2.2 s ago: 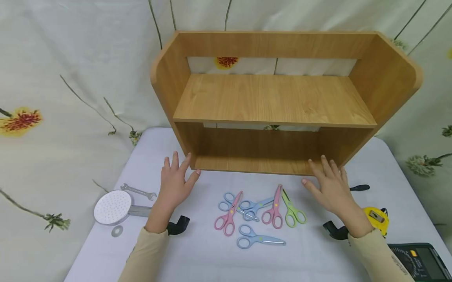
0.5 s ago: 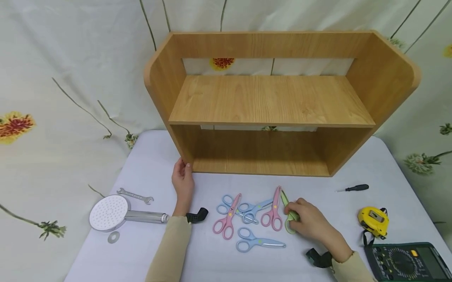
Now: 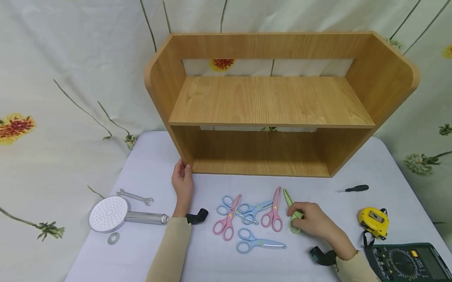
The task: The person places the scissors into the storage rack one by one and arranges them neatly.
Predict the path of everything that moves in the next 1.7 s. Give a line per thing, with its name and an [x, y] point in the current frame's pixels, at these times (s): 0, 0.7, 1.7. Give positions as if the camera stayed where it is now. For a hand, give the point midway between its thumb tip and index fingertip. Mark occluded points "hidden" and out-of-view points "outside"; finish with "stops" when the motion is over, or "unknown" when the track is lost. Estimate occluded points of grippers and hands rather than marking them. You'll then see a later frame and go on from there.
green scissors: [292, 210] [254, 172] [187, 97]
right hand: [282, 219] [246, 184] [177, 106]

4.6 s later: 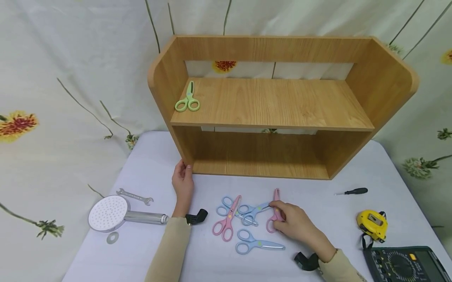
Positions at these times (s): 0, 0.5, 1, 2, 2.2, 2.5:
pink scissors: [276, 212] [275, 210] [275, 210] [226, 148] [224, 113] [219, 96]
right hand: [264, 213] [264, 216] [265, 217] [218, 156] [212, 122] [204, 99]

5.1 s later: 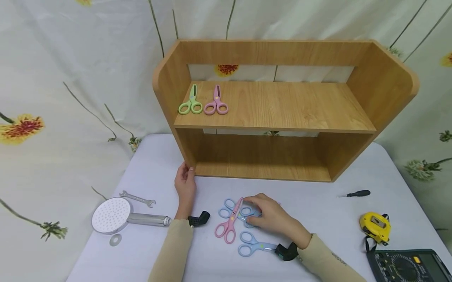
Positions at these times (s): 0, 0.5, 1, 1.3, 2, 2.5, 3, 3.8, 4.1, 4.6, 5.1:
blue scissors: [254, 213] [256, 216] [266, 215] [267, 195] [260, 215] [249, 153] [240, 101] stops
pink scissors: [231, 222] [231, 222] [231, 222] [231, 222] [231, 222] [231, 222] [231, 222] [231, 222] [231, 222] [230, 223] [244, 208]
right hand: [236, 210] [239, 214] [252, 200] [261, 191] [254, 223] [239, 162] [229, 106] [234, 106] [233, 172] [221, 222] [235, 208]

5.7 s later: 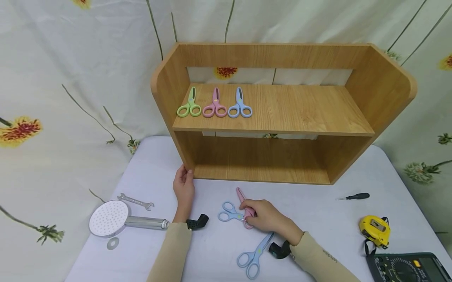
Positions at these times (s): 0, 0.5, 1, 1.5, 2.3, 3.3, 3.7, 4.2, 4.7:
pink scissors: [246, 208] [246, 209] [252, 178] [269, 96] [267, 106] stops
blue scissors: [236, 215] [236, 215] [236, 215] [236, 215] [236, 215] [236, 215] [236, 216] [239, 216] [247, 219]
right hand: [234, 214] [234, 214] [240, 187] [253, 104] [252, 105] [235, 206] [227, 219] [229, 218] [231, 216]

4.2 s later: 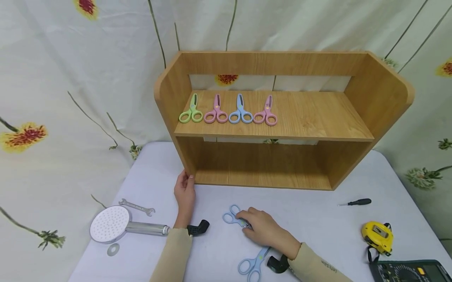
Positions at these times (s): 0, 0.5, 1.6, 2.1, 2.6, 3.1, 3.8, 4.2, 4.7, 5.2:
blue scissors: [240, 221] [248, 224] [257, 214] [254, 215] [246, 208] [277, 123] [288, 113] stops
right hand: [231, 223] [232, 221] [248, 220] [243, 220] [236, 213] [266, 131] [277, 114] [277, 114] [278, 113] [280, 112]

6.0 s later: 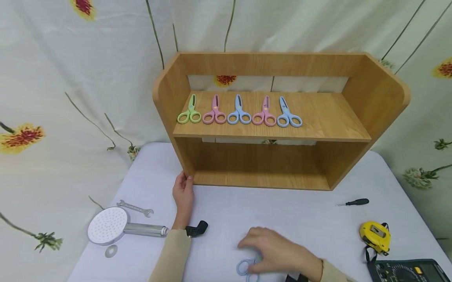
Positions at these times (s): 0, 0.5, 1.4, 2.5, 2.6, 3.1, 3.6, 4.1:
blue scissors: [254, 262] [258, 245] [271, 221] [280, 158] [293, 131] [312, 113] stops
right hand: [234, 256] [241, 264] [260, 223] [269, 167] [279, 141] [299, 109] stops

